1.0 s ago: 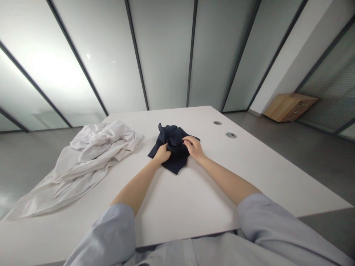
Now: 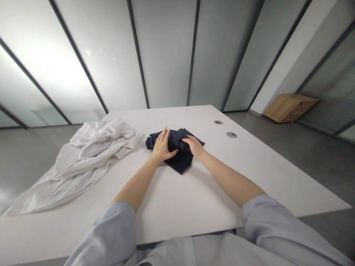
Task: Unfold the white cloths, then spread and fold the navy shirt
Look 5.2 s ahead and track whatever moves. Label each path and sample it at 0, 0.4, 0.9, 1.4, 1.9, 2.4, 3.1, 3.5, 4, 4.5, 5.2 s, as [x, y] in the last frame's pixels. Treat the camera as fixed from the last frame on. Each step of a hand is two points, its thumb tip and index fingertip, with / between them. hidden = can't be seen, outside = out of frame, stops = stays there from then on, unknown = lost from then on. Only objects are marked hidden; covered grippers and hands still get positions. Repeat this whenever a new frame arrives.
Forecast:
navy short-sleeved shirt: [177, 146] [175, 146] [175, 141] [177, 148] [160, 118] [103, 131] [98, 132] stops
left hand: [173, 148]/[169, 133] [161, 135]/[162, 135] [151, 136]/[147, 130] [178, 162]/[178, 141] [152, 127]/[151, 122] [118, 134]/[105, 125] [160, 145]/[160, 140] [162, 147]/[161, 140] [165, 150]/[162, 142] stops
right hand: [180, 138]/[176, 140] [186, 146]/[184, 143] [196, 143]/[201, 139] [181, 150]/[179, 155] [207, 136]/[204, 139] [201, 137]/[200, 141] [201, 138]/[200, 140] [196, 142]/[194, 139] [189, 146]/[191, 138] [190, 145]/[191, 139] [188, 148]/[190, 141]

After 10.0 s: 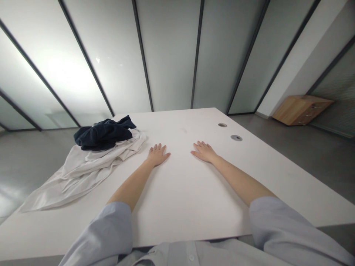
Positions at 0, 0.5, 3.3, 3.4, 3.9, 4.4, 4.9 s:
navy short-sleeved shirt: [104, 134] [104, 134] hidden [116, 127] [178, 149] [175, 146] [180, 149]
right hand: [191, 152]/[193, 144] [191, 152]/[193, 144] [194, 153]/[195, 147] [194, 154]/[195, 147] [207, 140]/[205, 135] [191, 153]/[190, 147] [194, 155]/[189, 149]

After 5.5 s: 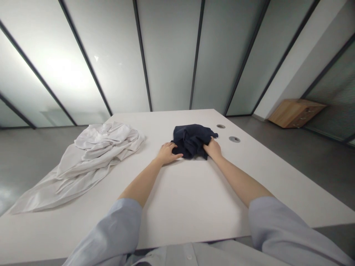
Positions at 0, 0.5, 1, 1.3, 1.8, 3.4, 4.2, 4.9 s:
navy short-sleeved shirt: [192, 141] [185, 140] [182, 139] [182, 143] [186, 147] [186, 157] [189, 162] [184, 161]
left hand: [182, 155]/[178, 149] [172, 148]/[172, 144] [157, 139]/[158, 138] [152, 137]/[158, 138] [162, 141]/[166, 142] [160, 127]/[157, 123] [174, 147]/[169, 144] [175, 153]/[170, 142]
right hand: [204, 144]/[205, 139] [186, 156]/[184, 146] [197, 147]/[195, 147] [193, 145]/[195, 145] [199, 138]/[197, 142] [195, 151]/[195, 146] [198, 154]/[196, 146] [195, 149]/[197, 142]

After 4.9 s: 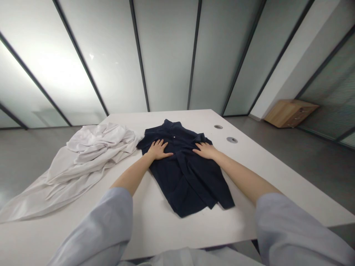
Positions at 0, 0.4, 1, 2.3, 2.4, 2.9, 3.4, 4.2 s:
navy short-sleeved shirt: [182, 163] [182, 165] [182, 168] [181, 166] [180, 166] [181, 158] [180, 150] [180, 145]
left hand: [172, 154]/[168, 143] [167, 161]/[168, 147] [171, 155]/[168, 145] [170, 149]/[165, 143] [168, 149]/[165, 143] [168, 150]/[161, 143] [167, 149]/[160, 147] [160, 145]/[156, 143]
right hand: [193, 150]/[195, 143] [204, 142]/[209, 139] [224, 128]/[222, 126] [187, 152]/[191, 145] [187, 152]/[190, 143] [186, 141]/[188, 139] [186, 142]/[189, 138] [183, 148]/[185, 142]

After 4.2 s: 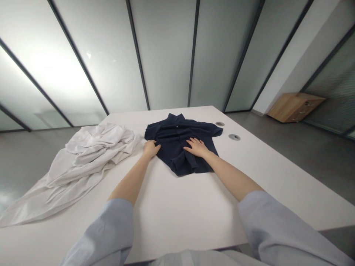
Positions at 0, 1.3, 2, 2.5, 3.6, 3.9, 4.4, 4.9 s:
navy short-sleeved shirt: [181, 144] [182, 151] [183, 152] [183, 156] [182, 166] [183, 172] stops
left hand: [160, 145]/[156, 142] [172, 152]/[167, 146] [182, 163]/[179, 156] [181, 151]/[182, 151] [171, 147]/[167, 141] [170, 152]/[165, 145] [169, 147]/[164, 142] [169, 147]/[164, 142]
right hand: [184, 147]/[186, 141] [190, 156]/[192, 147] [191, 164]/[199, 167] [188, 148]/[187, 145] [189, 148]/[193, 140] [193, 149]/[194, 145] [218, 137]/[223, 135] [216, 124]/[217, 123]

